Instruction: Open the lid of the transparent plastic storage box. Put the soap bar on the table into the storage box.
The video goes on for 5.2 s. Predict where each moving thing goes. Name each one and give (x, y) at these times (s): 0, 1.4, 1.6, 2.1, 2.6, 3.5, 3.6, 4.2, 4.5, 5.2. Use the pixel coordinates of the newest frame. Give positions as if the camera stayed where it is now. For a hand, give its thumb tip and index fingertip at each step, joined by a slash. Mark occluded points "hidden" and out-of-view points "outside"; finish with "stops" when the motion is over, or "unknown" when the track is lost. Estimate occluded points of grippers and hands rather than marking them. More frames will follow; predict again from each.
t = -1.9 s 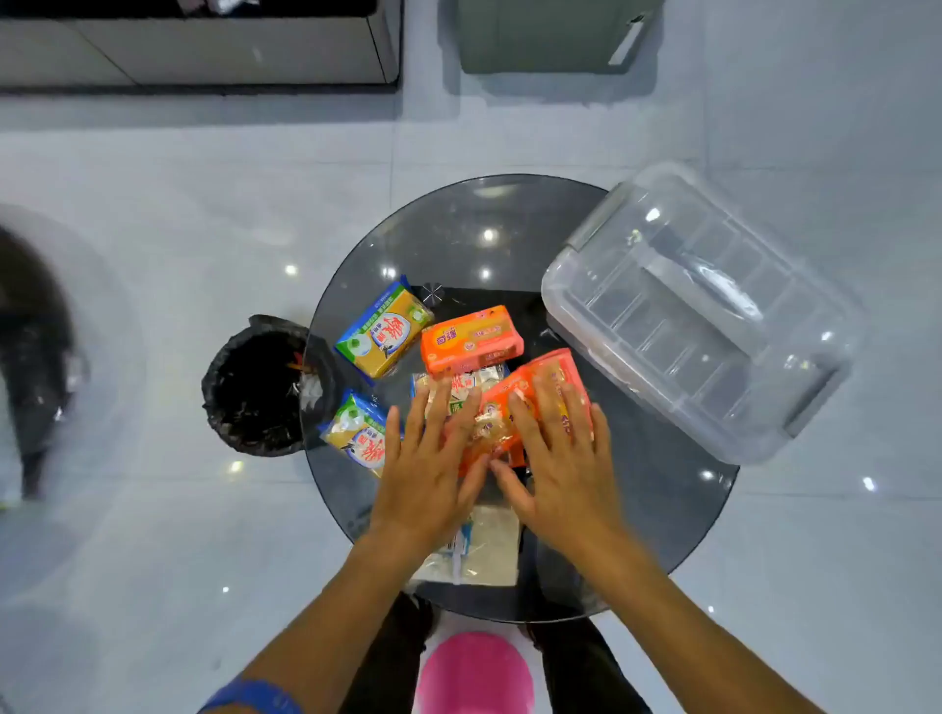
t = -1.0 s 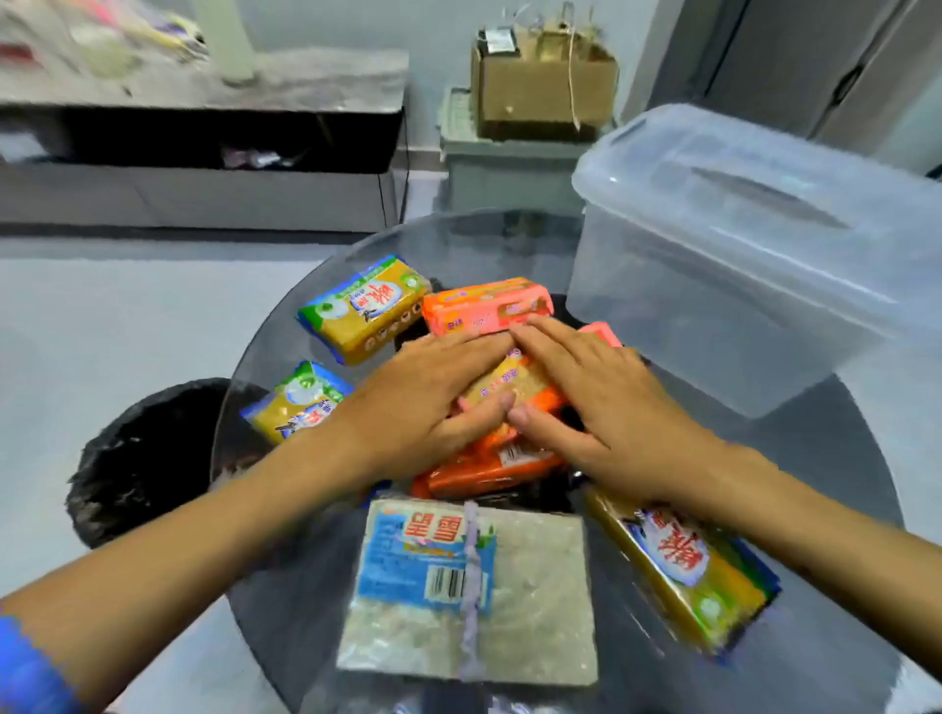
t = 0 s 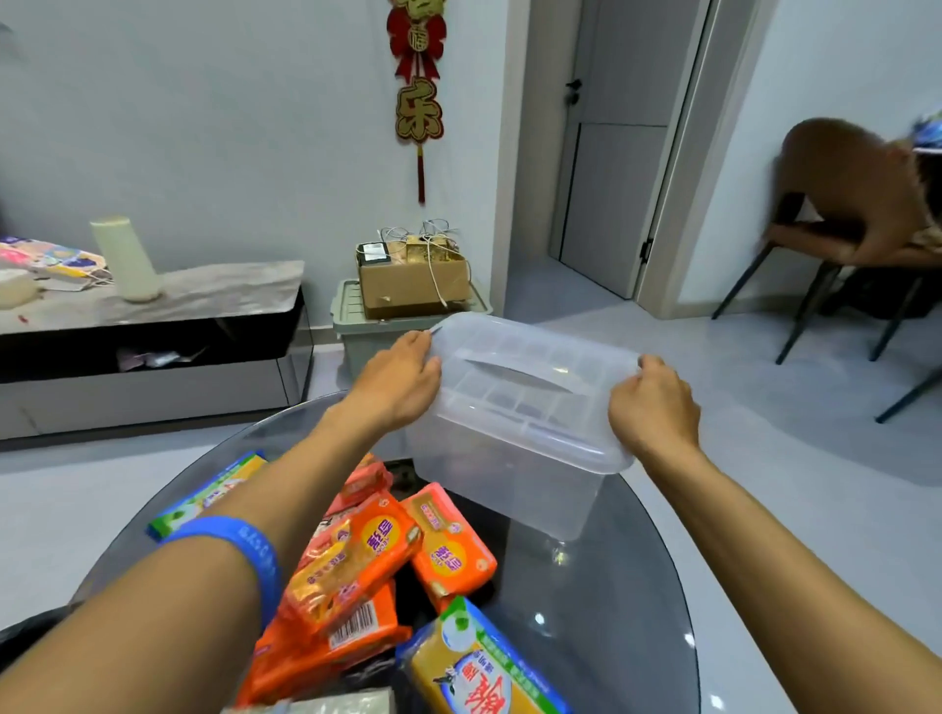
transparent plastic storage box: (523, 439) (523, 439) (508, 439) (461, 362) (344, 275) (517, 413) (525, 421) stops
transparent plastic box lid: (527, 383) (518, 363) (558, 310) (672, 305) (569, 421) (520, 493) stops
orange wrapped soap bar: (353, 556) (353, 556) (353, 556) (353, 556) (353, 556) (353, 556) (353, 556) (353, 556) (361, 548) (312, 441)
orange wrapped soap bar: (446, 542) (446, 542) (446, 542) (446, 542) (446, 542) (446, 542) (446, 542) (446, 542) (446, 542) (416, 482)
left hand: (435, 357)/(429, 338) (415, 397)/(419, 353) (470, 441)/(498, 396) (435, 407)/(451, 401) (313, 335)/(326, 321) (497, 422)/(513, 417) (503, 429)/(519, 425) (461, 437)/(472, 391) (381, 571)/(361, 497) (325, 477)/(290, 467)
right hand: (641, 385)/(635, 380) (542, 393)/(560, 384) (582, 367)/(603, 360) (675, 368)/(693, 366) (566, 468)/(582, 460) (651, 410)/(646, 415) (616, 422)/(615, 404) (573, 446)/(587, 412) (472, 492)/(477, 473) (396, 500)/(449, 462)

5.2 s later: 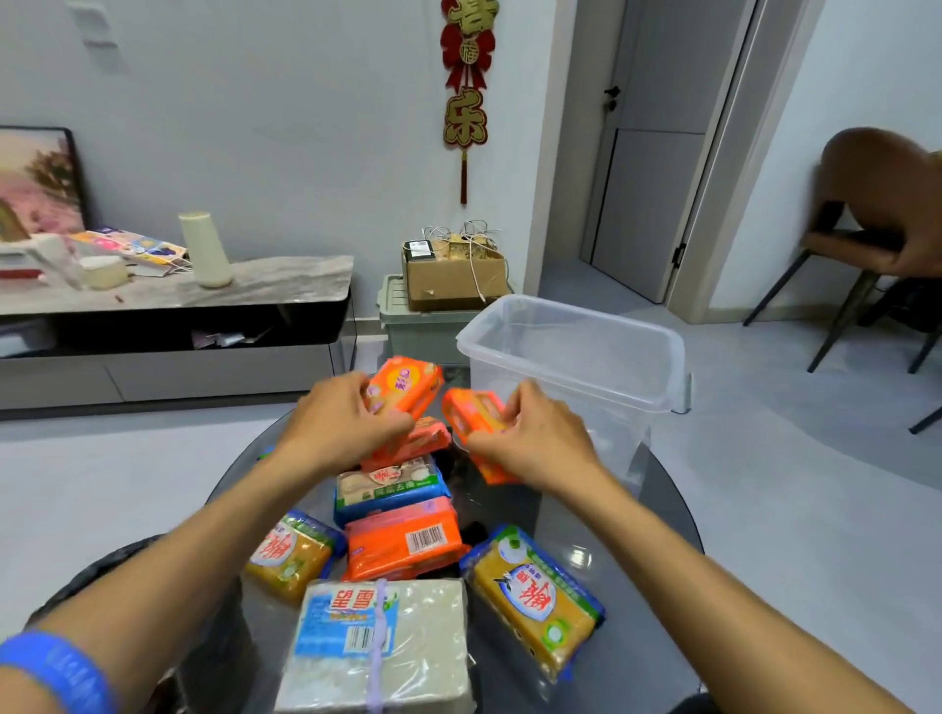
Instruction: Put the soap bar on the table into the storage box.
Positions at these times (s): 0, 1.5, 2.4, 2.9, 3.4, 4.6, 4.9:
orange wrapped soap bar: (400, 390) (494, 413) stops
orange wrapped soap bar: (480, 430) (541, 420) stops
orange wrapped soap bar: (412, 442) (412, 442) (386, 444) (427, 351) (603, 338) (595, 439) (595, 439)
yellow soap bar with blue-green edge: (321, 447) (321, 447) (323, 444) (338, 378) (522, 303) (504, 387) (504, 387)
left hand: (414, 416)/(384, 409) (483, 315)/(487, 320) (339, 460)/(318, 436) (363, 382)/(323, 376) (550, 314)/(511, 303) (425, 339)/(422, 330) (304, 491)/(330, 467)
right hand: (472, 433)/(510, 411) (558, 354)/(562, 362) (403, 453)/(388, 431) (447, 387)/(436, 334) (629, 363)/(593, 321) (520, 350)/(493, 331) (414, 489)/(390, 459)

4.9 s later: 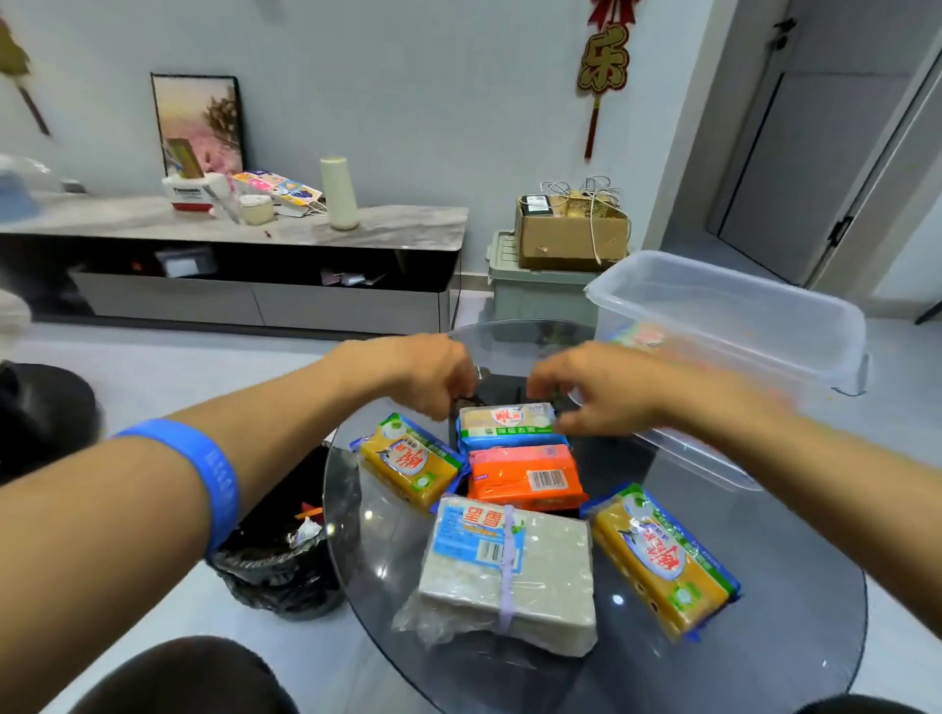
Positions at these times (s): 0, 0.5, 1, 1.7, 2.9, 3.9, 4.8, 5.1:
orange soap bar with barcode: (525, 477) (510, 475) (547, 424) (777, 319) hidden (754, 397) stops
yellow soap bar with blue-green edge: (409, 459) (427, 472) (423, 379) (717, 290) (683, 371) stops
yellow soap bar with blue-green edge: (661, 556) (661, 556) (661, 556) (661, 556) (661, 556) (760, 281) (707, 343) (720, 323)
beige soap bar in blue wrapper: (509, 424) (509, 424) (509, 424) (509, 424) (509, 424) (597, 248) (668, 313) (659, 309)
left hand: (440, 413)/(461, 396) (396, 492)/(439, 447) (408, 411)/(416, 369) (755, 298)/(703, 284) (575, 376)/(569, 352) (630, 255)/(589, 250) (685, 319)/(651, 295) (653, 296)/(644, 285)
right hand: (549, 426)/(525, 395) (528, 508)/(510, 442) (577, 463)/(557, 393) (828, 320)/(765, 287) (676, 366)/(668, 350) (759, 302)/(730, 235) (717, 354)/(667, 324) (731, 328)/(696, 283)

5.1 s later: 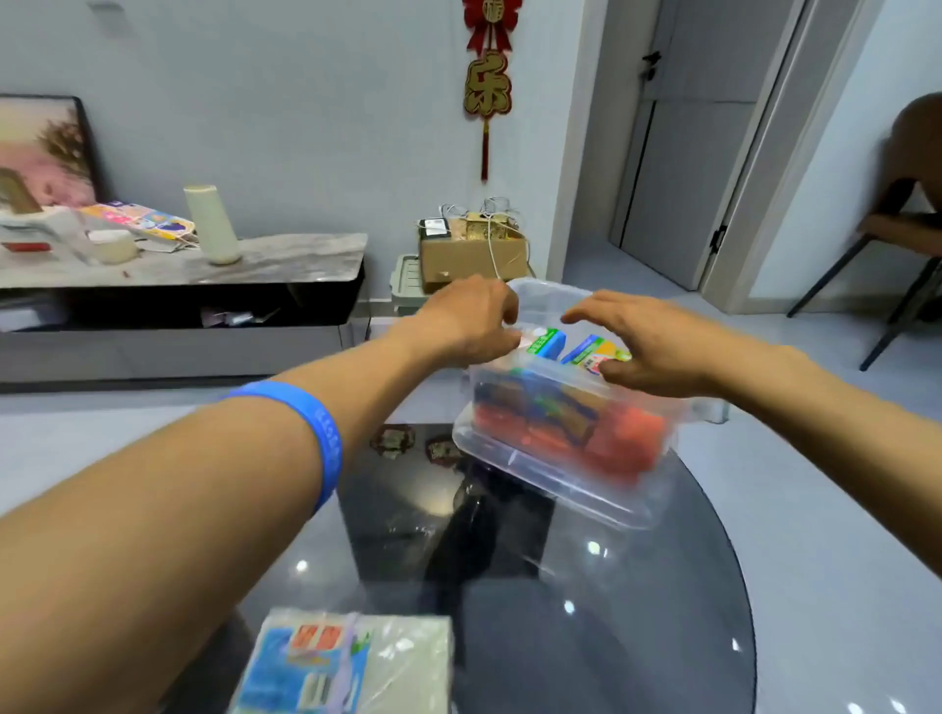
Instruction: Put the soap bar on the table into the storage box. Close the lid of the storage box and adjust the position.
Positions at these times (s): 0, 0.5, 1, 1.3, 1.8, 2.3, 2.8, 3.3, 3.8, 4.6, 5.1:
transparent plastic storage box: (581, 397) (581, 397) (581, 397) (581, 397) (581, 397) (581, 397) (571, 388) (568, 395) (489, 423) (340, 542) (372, 495)
transparent plastic box lid: (564, 464) (564, 464) (564, 464) (564, 464) (564, 464) (564, 464) (564, 464) (564, 464) (564, 464) (564, 464) (600, 442)
orange wrapped soap bar: (499, 423) (499, 423) (499, 423) (499, 423) (499, 423) (499, 423) (499, 423) (487, 441) (403, 476) (302, 594) (316, 577)
orange wrapped soap bar: (549, 445) (549, 445) (549, 445) (549, 445) (549, 445) (549, 445) (549, 445) (545, 459) (484, 491) (381, 594) (422, 539)
orange wrapped soap bar: (615, 462) (615, 462) (615, 462) (615, 462) (615, 462) (615, 462) (615, 462) (611, 472) (572, 508) (456, 600) (493, 529)
yellow soap bar with blue-green edge: (502, 393) (502, 393) (502, 393) (502, 393) (502, 393) (502, 393) (502, 393) (490, 414) (402, 443) (291, 555) (308, 536)
yellow soap bar with blue-green edge: (559, 414) (559, 414) (559, 414) (559, 414) (559, 414) (559, 414) (559, 414) (545, 427) (484, 451) (376, 547) (390, 529)
yellow soap bar with blue-green edge: (596, 356) (596, 356) (596, 356) (596, 356) (596, 356) (596, 356) (596, 356) (564, 361) (489, 368) (361, 464) (404, 413)
beige soap bar in blue wrapper: (539, 346) (539, 346) (539, 346) (539, 346) (539, 346) (539, 346) (539, 346) (508, 349) (418, 354) (284, 468) (333, 423)
large white soap pack with blue label: (346, 667) (346, 667) (413, 626) (629, 287) (657, 345) (628, 391) (635, 380) (629, 383) (583, 385) (458, 467) (483, 417)
left hand: (514, 335)/(508, 322) (393, 432)/(405, 394) (384, 439)/(398, 394) (456, 337)/(467, 323) (602, 365)/(590, 366) (579, 359)/(570, 362) (495, 343)/(475, 328) (477, 369)/(472, 334) (378, 387)/(360, 344) (254, 496)/(240, 458) (411, 526)/(374, 504)
right hand: (594, 366)/(555, 318) outside/(323, 628) outside/(373, 566) (630, 350)/(577, 236) (704, 354)/(612, 311) (672, 385)/(592, 373) (677, 383)/(684, 361) (674, 396)/(677, 384) (645, 401)/(648, 388) (517, 432)/(507, 434) (580, 498)/(571, 466)

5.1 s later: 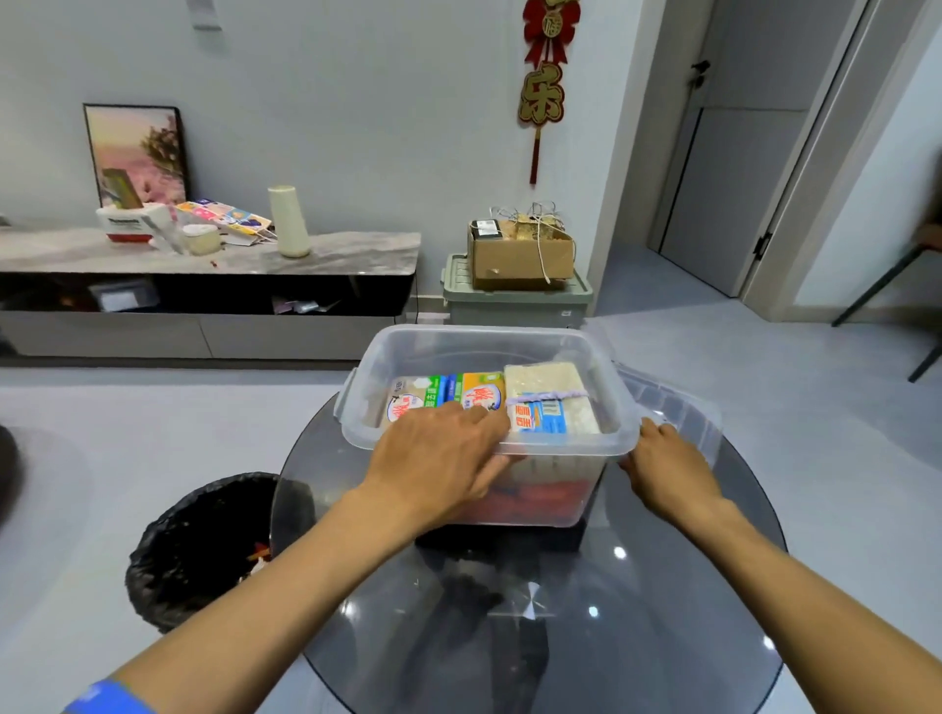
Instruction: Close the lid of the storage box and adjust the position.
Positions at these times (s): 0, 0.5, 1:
transparent plastic box lid: (655, 412) (683, 287) (514, 344)
orange wrapped soap bar: (430, 493) (442, 480) (457, 464)
yellow soap bar with blue-green edge: (426, 460) (440, 446) (455, 432)
yellow soap bar with blue-green edge: (491, 458) (503, 445) (516, 430)
left hand: (519, 446)/(485, 433) (553, 406)/(527, 392) (437, 355)/(423, 333)
right hand: (636, 459)/(627, 432) (689, 352)/(697, 344) (572, 400)/(560, 381)

